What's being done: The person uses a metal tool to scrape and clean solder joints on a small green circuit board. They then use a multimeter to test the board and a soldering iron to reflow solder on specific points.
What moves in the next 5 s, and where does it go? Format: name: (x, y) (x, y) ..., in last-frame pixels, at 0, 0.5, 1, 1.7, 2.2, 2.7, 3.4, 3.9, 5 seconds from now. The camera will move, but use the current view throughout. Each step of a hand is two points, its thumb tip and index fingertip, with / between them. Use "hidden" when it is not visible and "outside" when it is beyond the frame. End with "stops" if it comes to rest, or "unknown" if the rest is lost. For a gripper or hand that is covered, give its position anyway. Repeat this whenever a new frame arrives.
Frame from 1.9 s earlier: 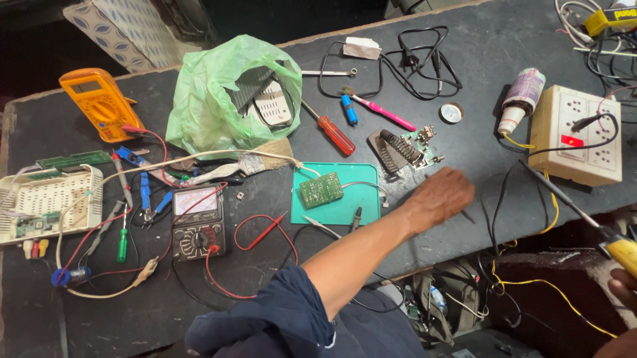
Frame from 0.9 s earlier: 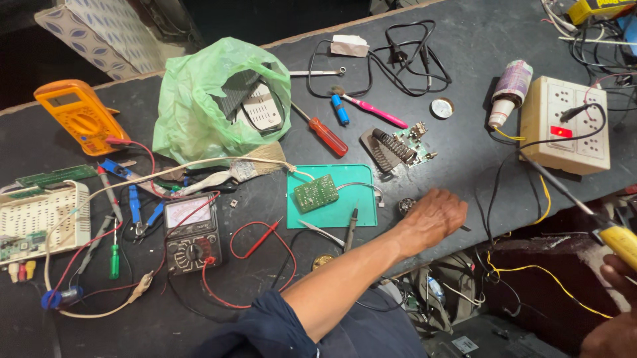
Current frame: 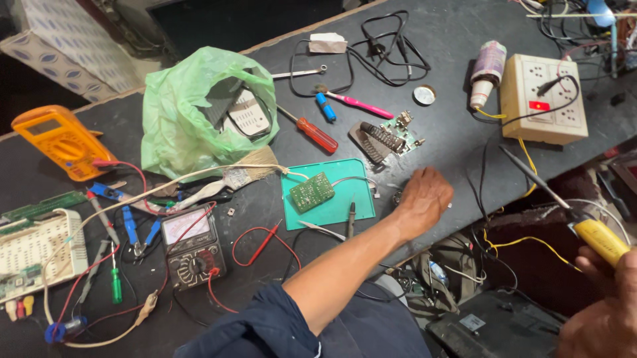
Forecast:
yellow-handled soldering iron: (587, 228) (614, 245) (365, 234) (347, 227) (343, 225) (340, 223) (334, 217) stops
flat metal scraping tool: (444, 202) (451, 146) (279, 158) (273, 162) stops
left hand: (442, 203)/(440, 201) (430, 155)/(437, 144) (280, 150)/(279, 147) (277, 157)/(275, 153) (277, 157)/(276, 152) (277, 158)/(273, 153) (280, 163)/(275, 155) (280, 165)/(275, 157) (278, 164)/(271, 159)
right hand: (624, 266)/(607, 253) (605, 282)/(597, 273) (381, 242)/(385, 235) (358, 232)/(363, 224) (354, 230)/(360, 222) (351, 230)/(356, 221) (340, 224)/(348, 212) (344, 221)/(355, 211) (346, 219)/(356, 209)

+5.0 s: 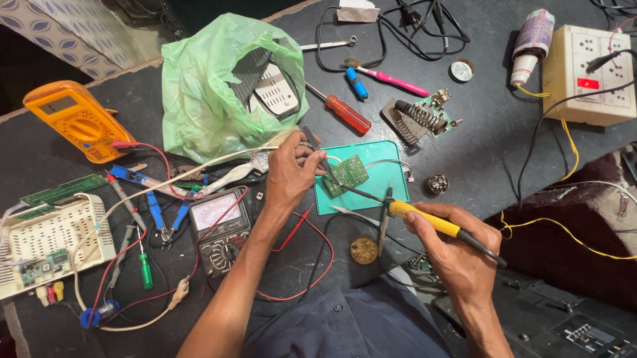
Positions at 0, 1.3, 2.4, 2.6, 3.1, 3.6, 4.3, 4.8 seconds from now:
yellow-handled soldering iron: (401, 209) (402, 198) (399, 192) stops
right hand: (412, 215)/(421, 203) (417, 199)/(422, 192) (410, 192)/(414, 182) stops

